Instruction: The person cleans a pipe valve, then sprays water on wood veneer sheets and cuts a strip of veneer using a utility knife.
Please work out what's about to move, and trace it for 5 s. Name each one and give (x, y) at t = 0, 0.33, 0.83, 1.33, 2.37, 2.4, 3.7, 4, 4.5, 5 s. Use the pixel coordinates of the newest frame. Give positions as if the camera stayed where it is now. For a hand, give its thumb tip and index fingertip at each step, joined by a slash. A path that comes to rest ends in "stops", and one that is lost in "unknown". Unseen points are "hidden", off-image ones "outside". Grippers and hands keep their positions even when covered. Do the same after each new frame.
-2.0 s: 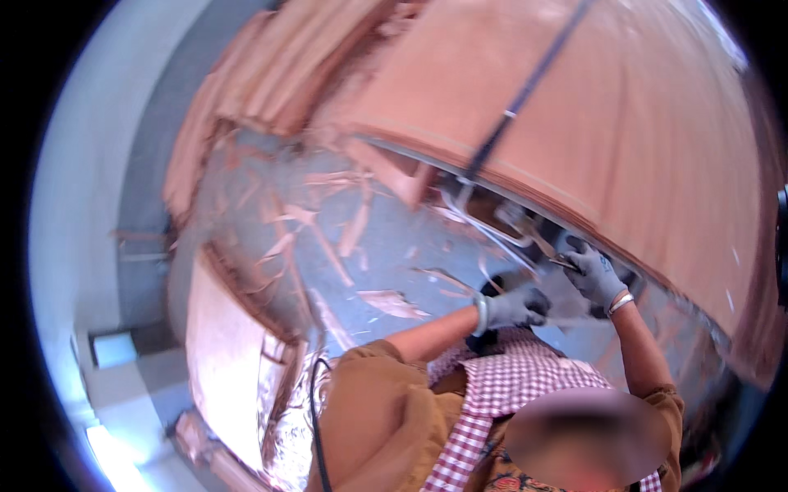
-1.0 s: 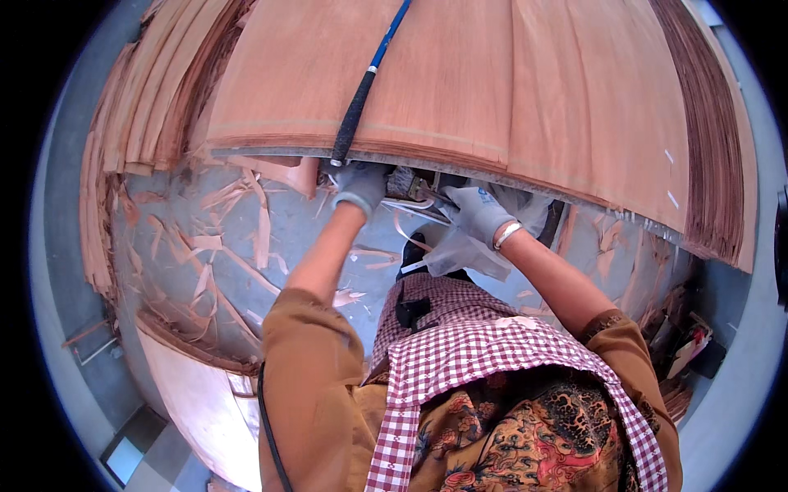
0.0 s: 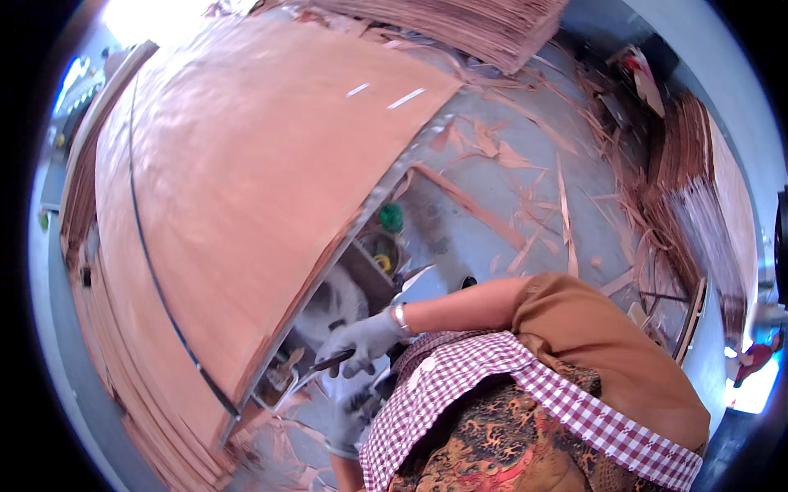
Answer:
black utility knife: (331, 362) (497, 215) (556, 115) (548, 72) outside outside outside stops
white tape strip: (293, 394) (381, 270) (515, 94) (477, 52) outside outside outside outside outside outside
left hand: (375, 402)/(375, 393) (497, 247)/(494, 240) (451, 93)/(448, 94) (394, 61)/(393, 64) (404, 2)/(402, 6) (403, 2)/(401, 5) (283, 1)/(285, 3) outside (278, 0)/(279, 2) (285, 0)/(287, 2)
right hand: (351, 380)/(339, 375) (507, 237)/(484, 240) (557, 124)/(552, 129) (550, 80)/(551, 81) outside outside outside outside outside outside

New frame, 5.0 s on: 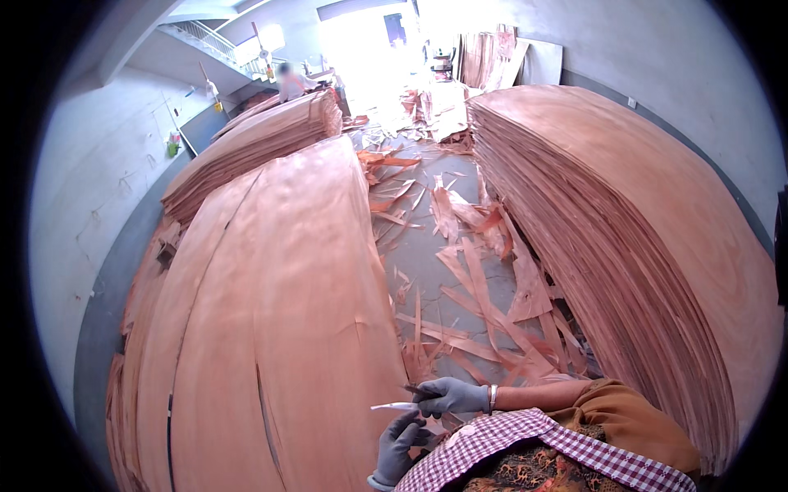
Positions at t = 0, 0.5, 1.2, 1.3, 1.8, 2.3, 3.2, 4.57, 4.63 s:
black utility knife: (422, 392) (418, 410) (417, 411) (416, 410) (414, 415) (411, 414) (479, 375) (542, 353) (538, 360)
white tape strip: (395, 406) (397, 422) (401, 424) (401, 423) (394, 430) (393, 428) (408, 394) (379, 397) (376, 402)
left hand: (412, 422)/(419, 418) (387, 425)/(390, 422) (382, 427)/(382, 425) (378, 425)/(381, 424) (368, 432)/(370, 434) (381, 427)/(389, 421) (351, 400)/(352, 392) (313, 413)/(307, 410) (315, 410)/(307, 407)
right hand: (421, 410)/(417, 410) (419, 423)/(418, 423) (421, 426)/(419, 426) (421, 425)/(420, 424) (415, 431)/(415, 430) (416, 430)/(414, 428) (481, 385)/(476, 381) (537, 367)/(533, 370) (540, 368)/(536, 371)

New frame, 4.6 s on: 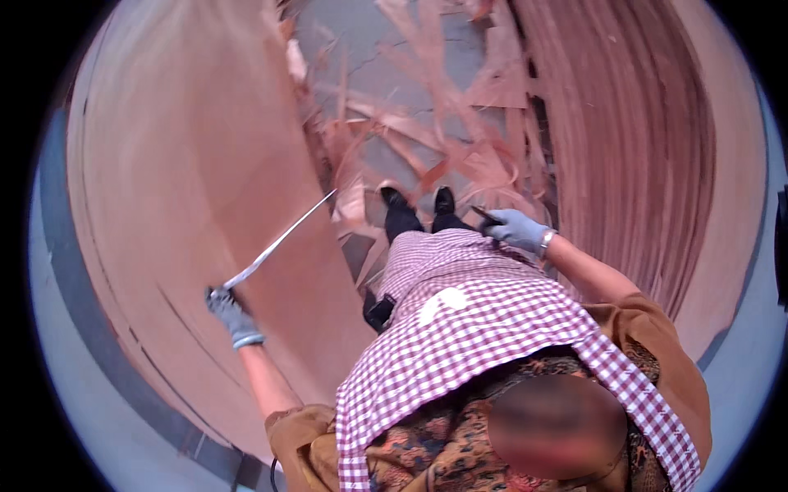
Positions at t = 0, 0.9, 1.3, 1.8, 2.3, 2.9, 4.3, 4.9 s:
black utility knife: (488, 216) (405, 130) (384, 193) (372, 218) (414, 113) outside outside outside
white tape strip: (277, 244) (257, 269) (285, 229) (328, 260) (297, 226) (265, 257) (253, 81) outside
wide ragged veneer scrap: (351, 200) (351, 200) (351, 200) (358, 209) (387, 139) (425, 39) (504, 20) outside
left hand: (215, 291)/(209, 286) (206, 255)/(203, 253) (210, 271)/(192, 268) (208, 286)/(181, 269) (214, 277)/(186, 266) (200, 245)/(200, 249) (235, 76)/(234, 80) outside
right hand: (487, 232)/(480, 231) (407, 143)/(406, 145) (386, 203)/(393, 208) (367, 228)/(366, 230) (407, 128)/(402, 126) (446, 8)/(440, 7) (518, 7)/(512, 6) outside

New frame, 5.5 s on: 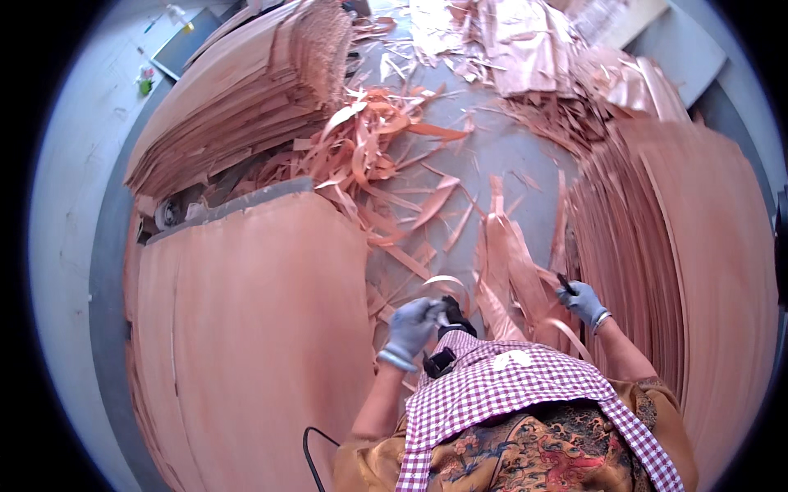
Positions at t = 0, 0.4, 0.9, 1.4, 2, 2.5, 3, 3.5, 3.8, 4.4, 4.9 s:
black utility knife: (566, 285) (471, 178) (454, 101) (447, 75) (422, 67) (420, 55) (369, 79) (408, 75) (409, 99) (406, 131) (407, 120)
white tape strip: (441, 317) (469, 213) (458, 151) (447, 122) (418, 113) (420, 123) (421, 133) (422, 143) (441, 139) (433, 180) (426, 166)
long veneer strip: hidden hidden hidden hidden hidden hidden hidden (303, 228) (303, 228) (315, 231) (294, 153)
left hand: (441, 309)/(438, 308) (451, 190)/(453, 193) (444, 107)/(440, 112) (429, 74)/(429, 78) (400, 69)/(395, 71) (414, 64)/(411, 68) (378, 83)/(373, 89) (353, 132)/(356, 134) (326, 224)/(330, 228) (321, 237)/(317, 250) (310, 163)/(311, 163)
right hand: (559, 297)/(561, 301) (463, 194)/(451, 183) (456, 110)/(447, 110) (446, 81)/(437, 79) (424, 72)/(421, 74) (421, 65)/(415, 69) (382, 84)/(377, 87) (413, 82)/(411, 84) (414, 103)/(412, 107) (407, 132)/(407, 137) (409, 124)/(409, 126)

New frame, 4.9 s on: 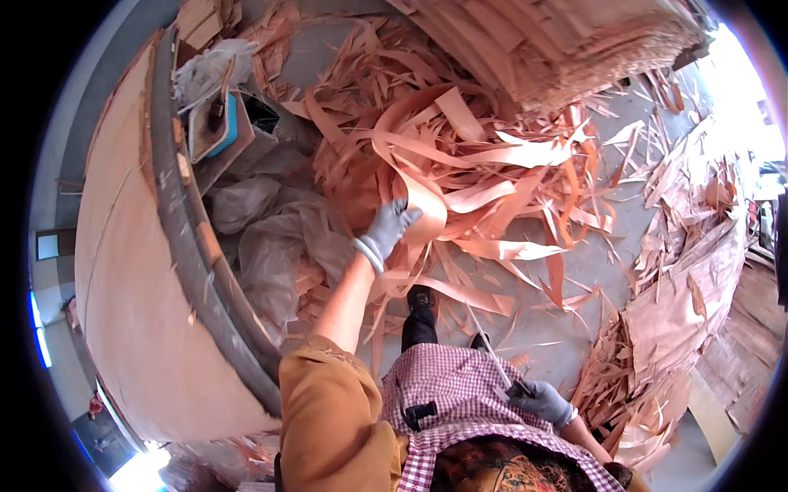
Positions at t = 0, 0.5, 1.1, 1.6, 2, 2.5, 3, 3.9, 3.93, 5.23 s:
black utility knife: (523, 389) (615, 419) outside (252, 460) (217, 448) (170, 466) (144, 435) (189, 432) (188, 429) (165, 442)
white tape strip: (490, 348) (571, 369) (401, 458) (301, 472) (252, 470) (214, 465) (214, 465) (214, 465) (214, 465) hidden
long veneer strip: (412, 184) hidden outside outside outside outside (145, 465) (131, 396) (130, 396) (125, 404)
right hand: (513, 403)/(512, 398) (590, 439)/(588, 430) outside (264, 471)/(263, 465) (224, 458)/(222, 447) (180, 474)/(179, 471) (149, 445)/(156, 446) (181, 427)/(190, 424) (180, 424)/(188, 421) (165, 444)/(167, 440)

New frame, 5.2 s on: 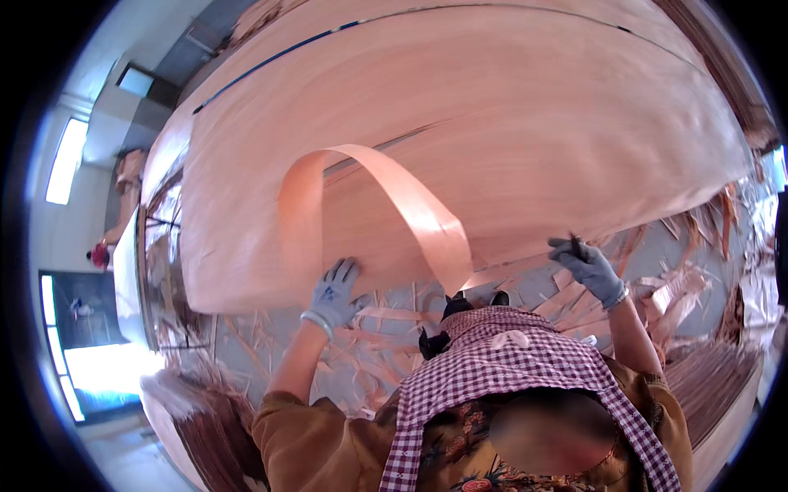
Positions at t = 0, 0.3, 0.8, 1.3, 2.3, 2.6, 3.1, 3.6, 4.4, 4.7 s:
black utility knife: (576, 247) (454, 256) (422, 223) (511, 262) (532, 116) (532, 109) (577, 99) (496, 153) (508, 101) (517, 129)
long veneer strip: (376, 166) (366, 190) (364, 179) (343, 144) (385, 159) (387, 157) (381, 170) (373, 164) (373, 122) (359, 170)
left hand: (364, 299)/(355, 267) (373, 281)/(364, 258) (339, 183)/(348, 192) (259, 122)/(260, 111) (239, 210)/(254, 215) (257, 205)/(265, 212) (249, 217)/(261, 231) (245, 206)/(248, 204) (245, 199)/(250, 196) (258, 211)/(258, 214)
right hand: (563, 259)/(553, 255) (452, 266)/(449, 256) (421, 246)/(413, 241) (503, 278)/(500, 272) (543, 116)/(536, 117) (541, 104)/(537, 104) (581, 97)/(575, 97) (495, 160)/(486, 142) (512, 104)/(504, 95) (527, 133)/(517, 124)

